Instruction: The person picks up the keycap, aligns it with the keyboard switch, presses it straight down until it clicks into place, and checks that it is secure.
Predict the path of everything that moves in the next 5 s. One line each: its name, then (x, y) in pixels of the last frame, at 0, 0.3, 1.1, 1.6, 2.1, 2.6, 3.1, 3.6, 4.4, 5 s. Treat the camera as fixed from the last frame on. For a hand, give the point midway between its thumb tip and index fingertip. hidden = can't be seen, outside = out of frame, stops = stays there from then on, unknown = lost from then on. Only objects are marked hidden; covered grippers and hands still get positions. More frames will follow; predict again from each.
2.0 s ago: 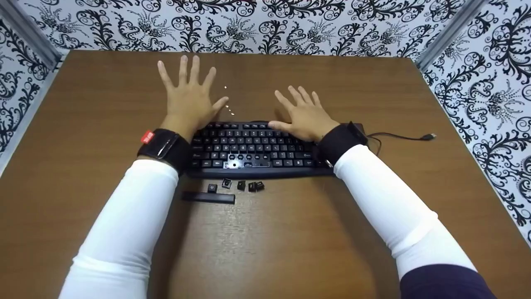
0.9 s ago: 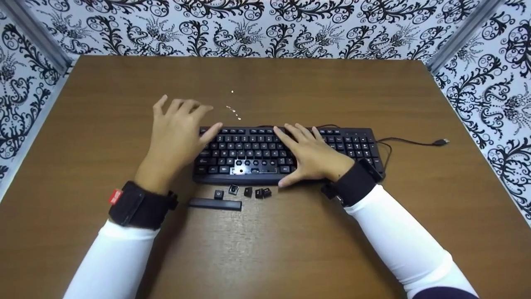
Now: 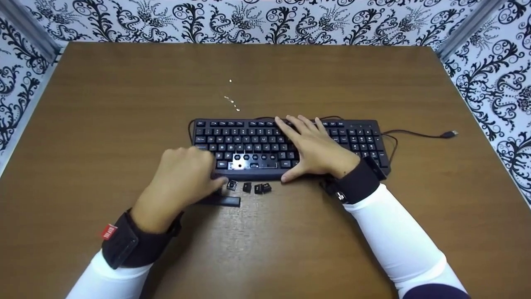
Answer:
left hand: (216, 184) (217, 190) (223, 188) (235, 162) (239, 161) (234, 159) (236, 159) (238, 159) (237, 159) (249, 176)

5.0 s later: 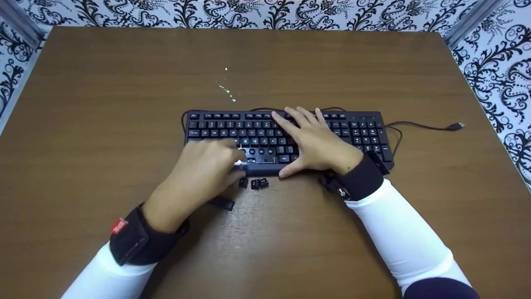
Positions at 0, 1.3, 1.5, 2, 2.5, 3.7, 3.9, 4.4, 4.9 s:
small black keycap: (243, 183) (243, 162) (243, 159) (246, 150) (246, 151) hidden hidden (243, 152) (243, 152)
left hand: (245, 172) (243, 173) (243, 162) (245, 153) (247, 155) (245, 155) (244, 156) (227, 155) (217, 176)

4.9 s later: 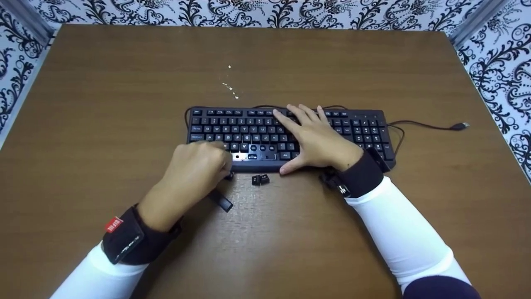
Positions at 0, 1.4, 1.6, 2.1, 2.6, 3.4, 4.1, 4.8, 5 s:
small black keycap: (230, 176) (235, 179) (234, 179) (233, 179) (232, 180) (234, 183) (237, 176) (249, 147) (253, 146)
left hand: (217, 171) (235, 183) (236, 183) (236, 179) (234, 185) (233, 187) (237, 179) (252, 149) (255, 149)

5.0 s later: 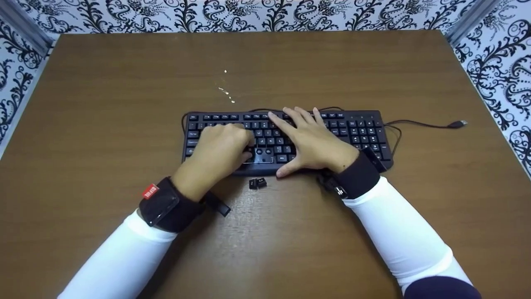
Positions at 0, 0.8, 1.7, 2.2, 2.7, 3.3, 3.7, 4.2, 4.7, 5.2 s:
small black keycap: (253, 184) (253, 184) (253, 184) (253, 184) (253, 181) (253, 184) (254, 182) (255, 183) (251, 164) (258, 149)
left hand: (252, 152) (252, 153) (246, 147) (242, 153) (253, 183) (252, 183) (255, 188) (256, 186) (254, 166) (259, 152)

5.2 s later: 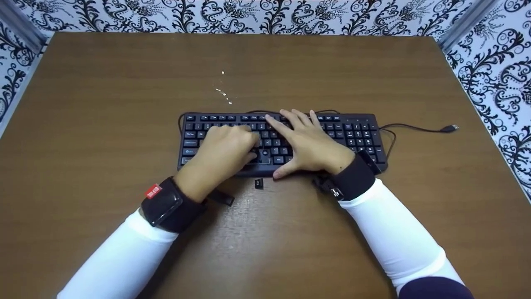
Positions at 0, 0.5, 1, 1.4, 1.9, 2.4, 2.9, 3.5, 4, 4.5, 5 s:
small black keycap: (259, 184) (259, 184) (259, 184) (259, 184) (259, 184) (259, 184) (259, 184) (265, 184) (265, 183) (266, 168) (267, 150)
left hand: (257, 153) (260, 154) (259, 154) (258, 153) (255, 147) (254, 148) (260, 177) (264, 184) (263, 181) (265, 180) (266, 151)

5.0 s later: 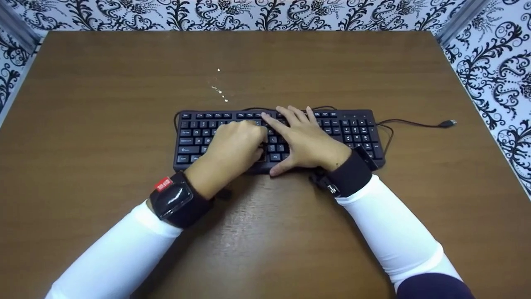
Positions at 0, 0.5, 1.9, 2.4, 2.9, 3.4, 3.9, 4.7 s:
long black spacebar keycap: (223, 194) (223, 194) (223, 194) (223, 194) (223, 194) (213, 192) (217, 185) (251, 159)
left hand: (262, 148) (263, 149) (264, 149) (255, 146) (218, 174) (209, 191) (214, 185) (247, 159)

